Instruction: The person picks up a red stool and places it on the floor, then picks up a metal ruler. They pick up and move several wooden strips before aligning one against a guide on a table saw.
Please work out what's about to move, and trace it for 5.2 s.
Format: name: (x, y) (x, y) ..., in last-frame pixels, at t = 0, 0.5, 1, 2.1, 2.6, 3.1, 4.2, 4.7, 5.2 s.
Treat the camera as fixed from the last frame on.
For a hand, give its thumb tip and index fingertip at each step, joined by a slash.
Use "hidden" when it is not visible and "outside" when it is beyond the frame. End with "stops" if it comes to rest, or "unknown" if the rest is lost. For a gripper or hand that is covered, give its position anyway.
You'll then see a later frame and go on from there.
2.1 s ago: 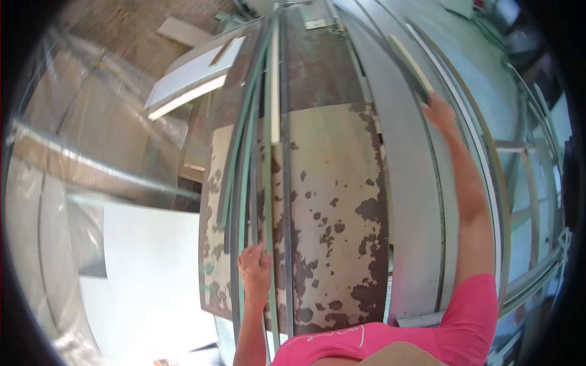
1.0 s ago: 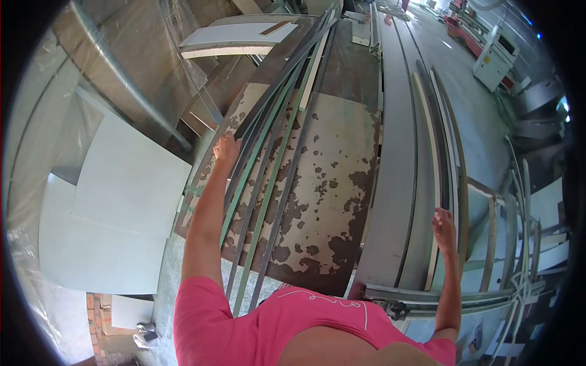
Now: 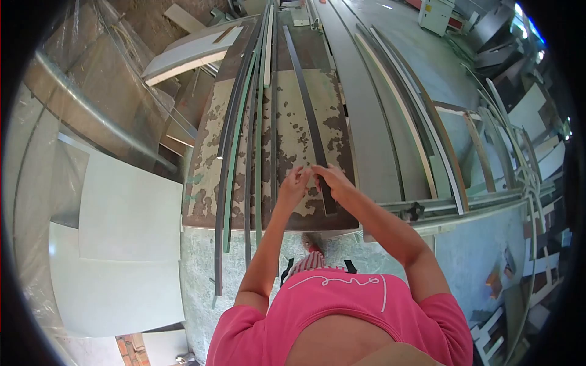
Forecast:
dark wooden strip: (309, 112) (353, 178) (357, 185) (353, 188) (355, 191) (355, 192) (355, 194) (358, 198) (354, 189)
sliding saw table with metal fence: (375, 114) (375, 114) (375, 114) (378, 119) (384, 133) (384, 159) (388, 192) (392, 186) (392, 186)
left hand: (310, 171)/(304, 169) (356, 213)/(349, 206) (359, 226)/(351, 216) (356, 228)/(350, 209) (355, 228)/(350, 209) (355, 227)/(350, 209) (356, 227)/(350, 209) (358, 211)/(350, 194) (357, 200)/(342, 183)
right hand: (314, 167)/(317, 172) (356, 265)/(357, 267) (357, 277)/(357, 277) (410, 212)/(413, 214) (413, 240)/(416, 241) (414, 273)/(416, 274) (414, 310)/(416, 309) (360, 319)/(372, 308) (351, 303)/(366, 288)

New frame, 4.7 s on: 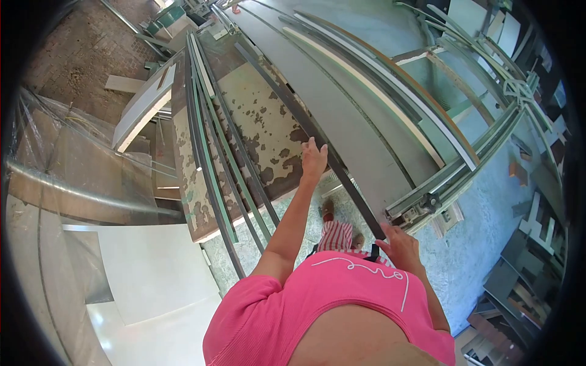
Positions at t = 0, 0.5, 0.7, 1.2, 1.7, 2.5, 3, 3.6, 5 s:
dark wooden strip: (313, 131) (310, 128) (309, 126) (308, 138) (309, 138) (311, 134) (316, 123) (312, 98) (309, 114)
sliding saw table with metal fence: (351, 117) (351, 117) (351, 117) (351, 117) (349, 112) (346, 102) stops
left hand: (326, 146)/(313, 137) (322, 139)/(303, 132) (320, 135)/(299, 130) (312, 135)/(291, 128) (309, 129)/(289, 122) (314, 127)/(293, 121) (319, 117)/(299, 107) (324, 108)/(307, 97) (284, 230)/(276, 231)
right hand: (380, 241)/(386, 224) (366, 233)/(371, 210) (365, 231)/(370, 205) (390, 213)/(393, 194) (429, 176)/(425, 175) (424, 165)/(420, 167) (375, 190)/(377, 173) (363, 189)/(366, 160) (350, 178)/(350, 154)

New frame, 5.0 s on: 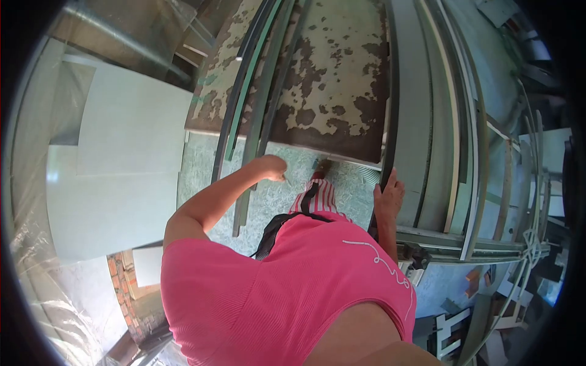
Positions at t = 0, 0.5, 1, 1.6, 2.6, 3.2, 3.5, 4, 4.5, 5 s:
dark wooden strip: (394, 101) (400, 71) (397, 72) (399, 55) (402, 35) (397, 21) (395, 15) (393, 6) outside outside
left hand: (283, 181)/(275, 175) (354, 137)/(350, 133) (401, 82)/(397, 62) (406, 67)/(397, 47) unknown
right hand: (378, 187)/(396, 169) (378, 189)/(398, 171) (378, 197)/(397, 182) (387, 171)/(403, 155) (398, 124)/(410, 109) (395, 98)/(407, 83) (392, 81)/(404, 68) (391, 68)/(403, 55) (392, 75)/(401, 60) (394, 65)/(401, 52)

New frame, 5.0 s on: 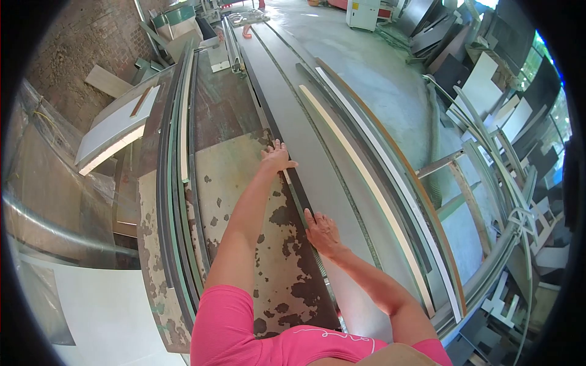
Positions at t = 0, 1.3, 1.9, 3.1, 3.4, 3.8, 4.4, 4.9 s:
dark wooden strip: (274, 128) (269, 111) (268, 106) (266, 102) (266, 102) (267, 105) stops
left hand: (296, 164)/(281, 142) (291, 146)/(278, 132) unknown
right hand: (309, 229)/(309, 210) (299, 184)/(297, 173) (296, 174)/(293, 161) (292, 164)/(291, 155) (291, 165)/(289, 150) (290, 167)/(288, 148) (293, 173)/(292, 158) (291, 170)/(291, 154)

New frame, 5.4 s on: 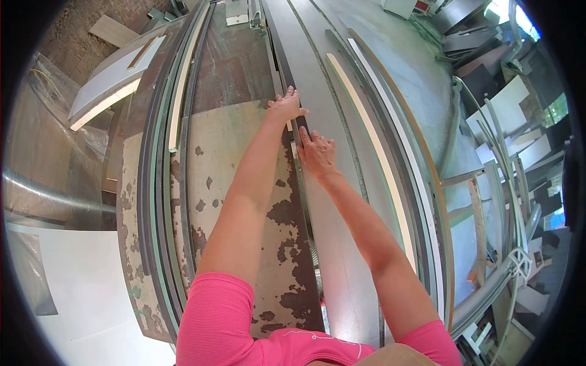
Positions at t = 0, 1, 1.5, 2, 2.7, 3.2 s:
dark wooden strip: (285, 71) (283, 66) (289, 67) (370, 86) (380, 157) (402, 193)
right hand: (301, 147)/(304, 128) (291, 129)/(298, 110) (305, 122)/(308, 110) (431, 198)/(431, 181) (409, 294)/(419, 268) (379, 310)/(382, 299)

